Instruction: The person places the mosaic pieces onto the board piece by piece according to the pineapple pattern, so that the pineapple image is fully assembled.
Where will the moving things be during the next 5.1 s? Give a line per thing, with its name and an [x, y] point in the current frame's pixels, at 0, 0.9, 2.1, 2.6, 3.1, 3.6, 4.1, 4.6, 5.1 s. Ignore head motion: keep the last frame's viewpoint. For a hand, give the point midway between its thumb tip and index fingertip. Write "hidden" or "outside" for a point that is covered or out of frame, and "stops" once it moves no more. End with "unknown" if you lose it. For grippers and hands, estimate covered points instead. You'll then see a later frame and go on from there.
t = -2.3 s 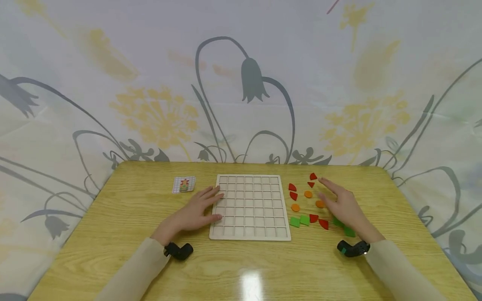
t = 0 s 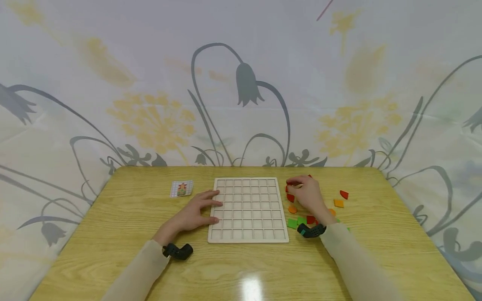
red triangle tile: [289, 184] [248, 187] stops
orange square tile: [339, 203] [339, 203] [339, 203] [339, 203] [339, 203] [339, 203] [339, 203] [331, 201] [294, 201]
right hand: [288, 184] [246, 188] [247, 191] [270, 181] [318, 183] [339, 200] [340, 204] [332, 201] [295, 203]

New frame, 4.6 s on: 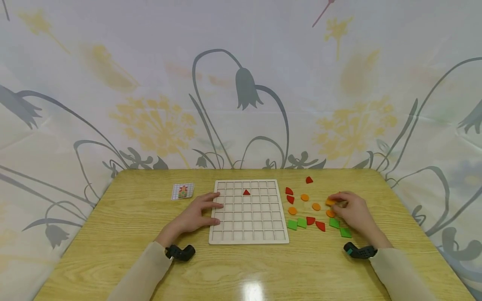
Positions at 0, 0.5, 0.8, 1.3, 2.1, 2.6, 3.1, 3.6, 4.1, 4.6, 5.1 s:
orange square tile: [330, 202] [293, 203] [277, 203] [257, 201] [246, 199] stops
red quarter-circle tile: [289, 191] [289, 191] [289, 191] [289, 191] [289, 191] [289, 191] [289, 191] [289, 191] [288, 190] [289, 188] [275, 191]
right hand: [331, 202] [294, 204] [277, 203] [258, 201] [249, 200] [249, 201] [263, 190] [289, 187] [288, 189] [289, 188] [275, 191]

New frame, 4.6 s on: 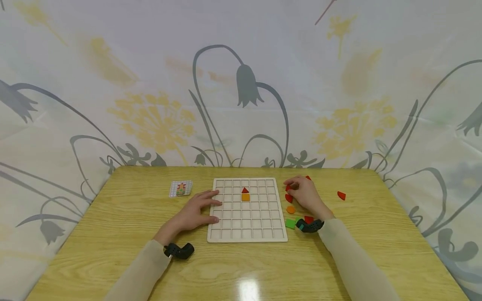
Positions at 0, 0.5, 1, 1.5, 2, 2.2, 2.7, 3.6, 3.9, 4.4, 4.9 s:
red quarter-circle tile: [288, 187] [274, 190] [256, 195] stops
red quarter-circle tile: [289, 198] [289, 198] [289, 198] [289, 198] [289, 198] [289, 198] [289, 198] [288, 197] [288, 197] [284, 191] [257, 189]
right hand: [287, 187] [274, 190] [257, 193] [256, 195] [255, 195] [255, 195] [259, 190] [287, 196] [287, 197] [284, 191] [259, 189]

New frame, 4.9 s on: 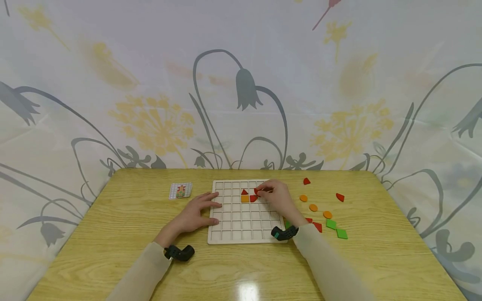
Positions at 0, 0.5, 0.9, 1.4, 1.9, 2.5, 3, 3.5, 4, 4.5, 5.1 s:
red quarter-circle tile: [257, 191] [240, 196] [237, 197] stops
right hand: [259, 191] [242, 195] [239, 195] [240, 197] [243, 192] [261, 187] [248, 195] [255, 190] [297, 189] [306, 196] [305, 198]

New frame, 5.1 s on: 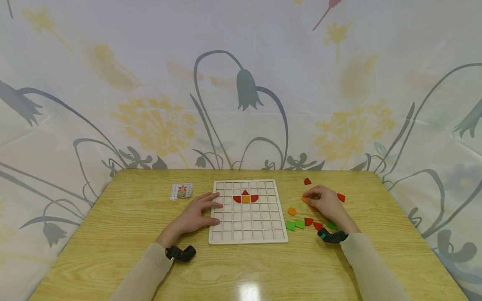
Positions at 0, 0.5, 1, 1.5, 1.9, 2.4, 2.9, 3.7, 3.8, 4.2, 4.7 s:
orange round tile: [305, 199] [298, 195] [261, 203] [247, 208] stops
red quarter-circle tile: [309, 222] [309, 222] [309, 222] [309, 222] [309, 222] [309, 222] [309, 222] [308, 222] [308, 222] [309, 216] [288, 207]
right hand: [305, 198] [297, 195] [262, 202] [249, 209] [249, 208] [251, 205] [282, 195] [306, 219] [307, 219] [308, 212] [286, 206]

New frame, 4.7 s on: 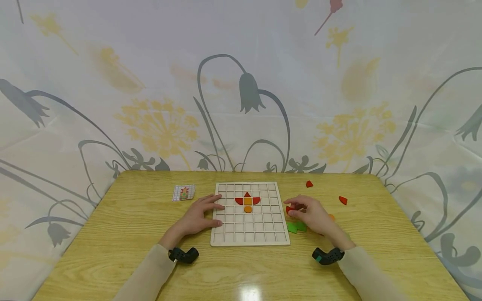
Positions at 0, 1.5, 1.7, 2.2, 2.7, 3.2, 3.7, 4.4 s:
red quarter-circle tile: [290, 209] [258, 206] [258, 207] stops
right hand: [288, 208] [260, 206] [260, 207] [261, 208] [260, 208] [272, 202] [308, 212] [317, 228]

